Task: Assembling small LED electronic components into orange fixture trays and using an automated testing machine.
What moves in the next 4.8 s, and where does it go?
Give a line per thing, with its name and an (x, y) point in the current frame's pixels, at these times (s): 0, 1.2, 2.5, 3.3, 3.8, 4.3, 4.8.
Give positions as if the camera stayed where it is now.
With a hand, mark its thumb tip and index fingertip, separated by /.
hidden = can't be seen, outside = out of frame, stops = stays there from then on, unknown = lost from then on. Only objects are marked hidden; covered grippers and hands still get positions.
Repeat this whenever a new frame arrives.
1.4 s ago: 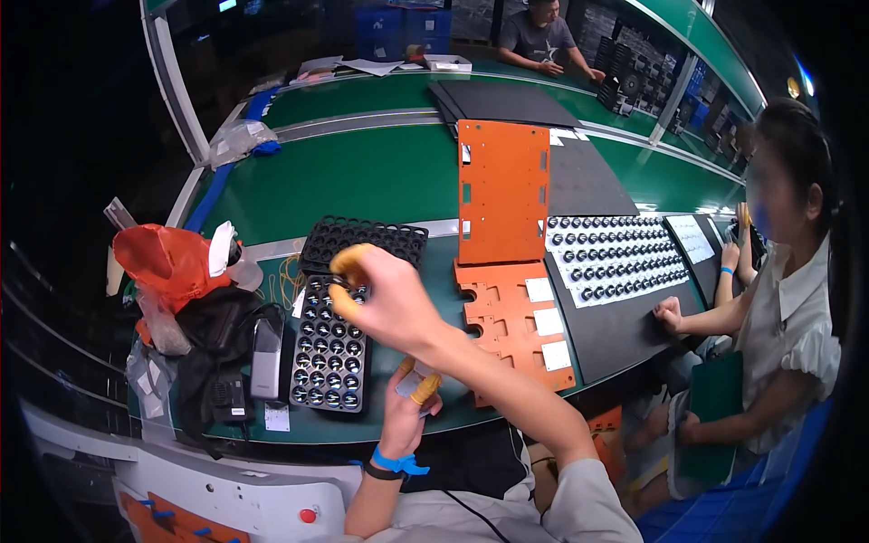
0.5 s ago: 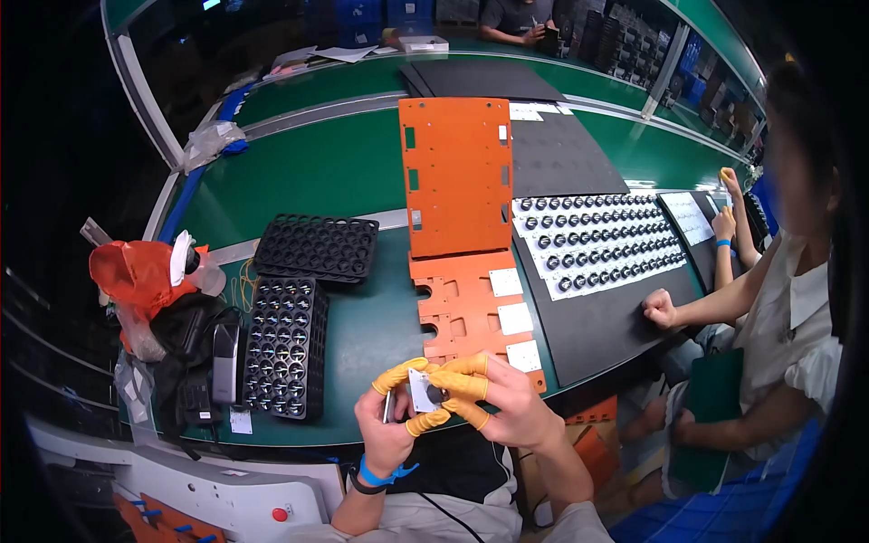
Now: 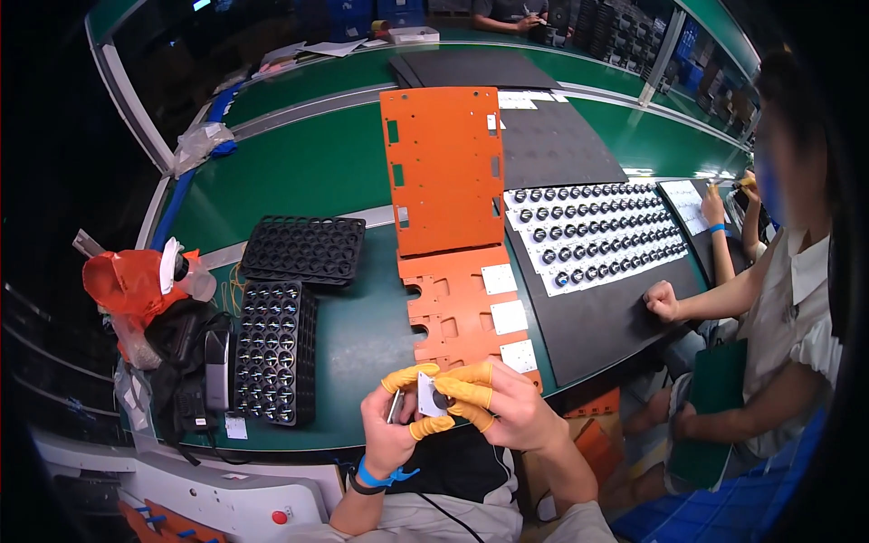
white square LED board: (429, 395) (400, 312) (428, 291) (421, 293) stops
white square LED board: hidden hidden hidden hidden (373, 356) (327, 377) (291, 392)
left hand: (456, 415)/(430, 366) (385, 312)/(380, 318) (408, 296)/(405, 291) (409, 299)/(387, 296) (355, 317)/(387, 311) (286, 332)/(332, 313) (262, 385)/(304, 361)
right hand: (456, 407)/(443, 381) (427, 365)/(440, 328) (436, 361)/(431, 335) (448, 361)/(449, 331) (347, 188)/(362, 98) (290, 407)/(235, 291) (315, 412)/(273, 382)

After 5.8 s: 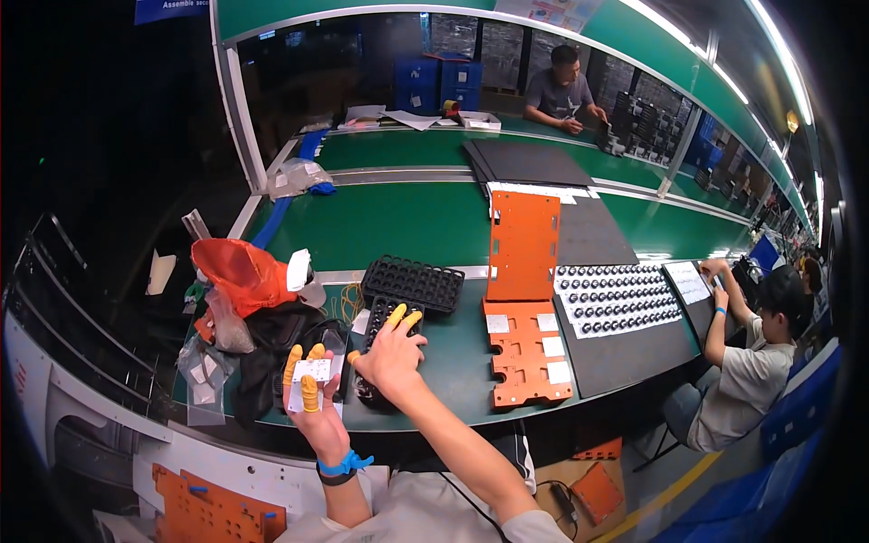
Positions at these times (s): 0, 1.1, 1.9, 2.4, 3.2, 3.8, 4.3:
black plastic cell tray: (386, 348) (403, 283) (413, 282) stops
white square LED board: (314, 369) (316, 363) (315, 399) (362, 416) (396, 398) (515, 349) (488, 345)
white square LED board: (301, 396) (311, 396) (312, 426) (339, 438) (372, 422) (474, 372) hidden
small black round lens: hidden hidden hidden (392, 408) (409, 394) (508, 361) hidden
left hand: (299, 375)/(292, 346) (301, 376)/(301, 352) (312, 407)/(305, 382) (381, 432)/(335, 391) (408, 404)/(377, 376) (492, 357)/(488, 345) (477, 349)/(467, 355)
right hand: (349, 354)/(401, 308) (411, 292)/(403, 255) (406, 391)/(420, 387) (407, 414)/(388, 389) (425, 405)/(411, 382) (499, 364)/(509, 343) (541, 366)/(554, 337)

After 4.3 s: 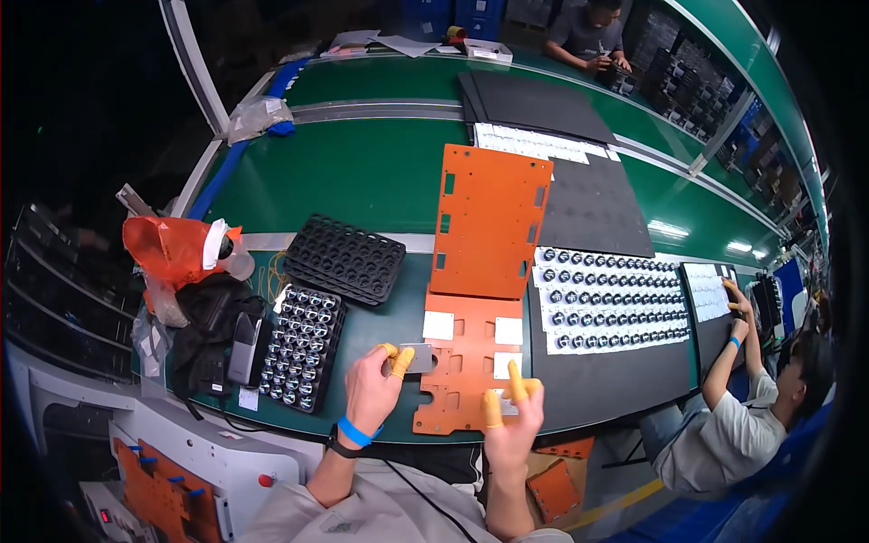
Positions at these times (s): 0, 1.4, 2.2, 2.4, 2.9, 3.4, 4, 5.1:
white square LED board: (415, 358) (434, 360) stops
white square LED board: hidden hidden (285, 397) (298, 403) (310, 400) (341, 376) (425, 364) (431, 394)
small black round lens: hidden hidden (334, 410) (328, 404) (329, 400) (358, 375) (420, 373) hidden
left hand: (408, 355)/(396, 358) (393, 461)/(398, 444) (258, 402)/(289, 342) (280, 421)/(301, 346) (298, 420)/(312, 346) (341, 388)/(342, 337) (413, 385)/(390, 334) (425, 392)/(408, 391)
right hand: (482, 395)/(508, 363) (323, 390)/(333, 385) (345, 420)/(336, 400) (338, 423)/(328, 392) (349, 412)/(328, 386) (369, 395)/(362, 368) (420, 378)/(424, 356) (469, 418)/(479, 392)

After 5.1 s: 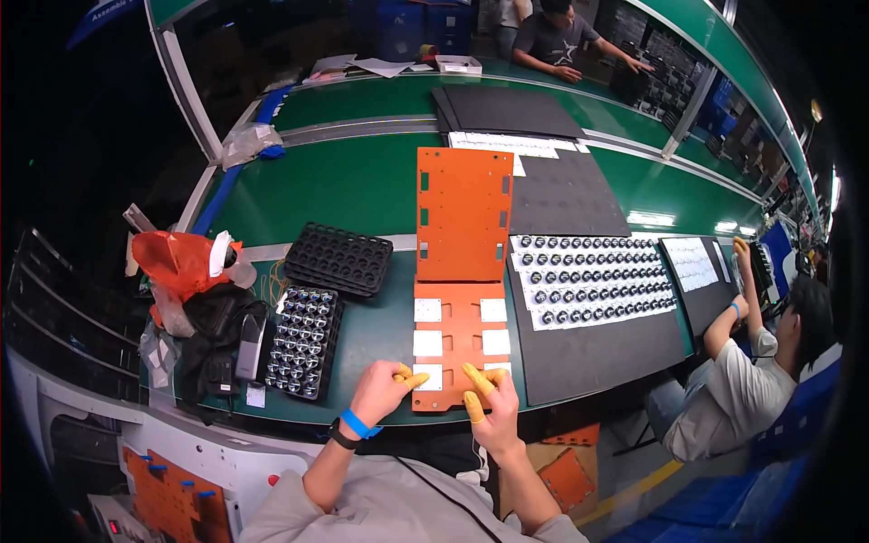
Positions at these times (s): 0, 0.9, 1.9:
orange hinged fixture tray: (460, 282) (460, 341) (451, 353)
left hand: (422, 375)/(407, 377) (415, 366)/(410, 390) (405, 412)/(391, 419)
right hand: (464, 390)/(470, 364) (490, 404)/(496, 371) (480, 397)/(490, 362)

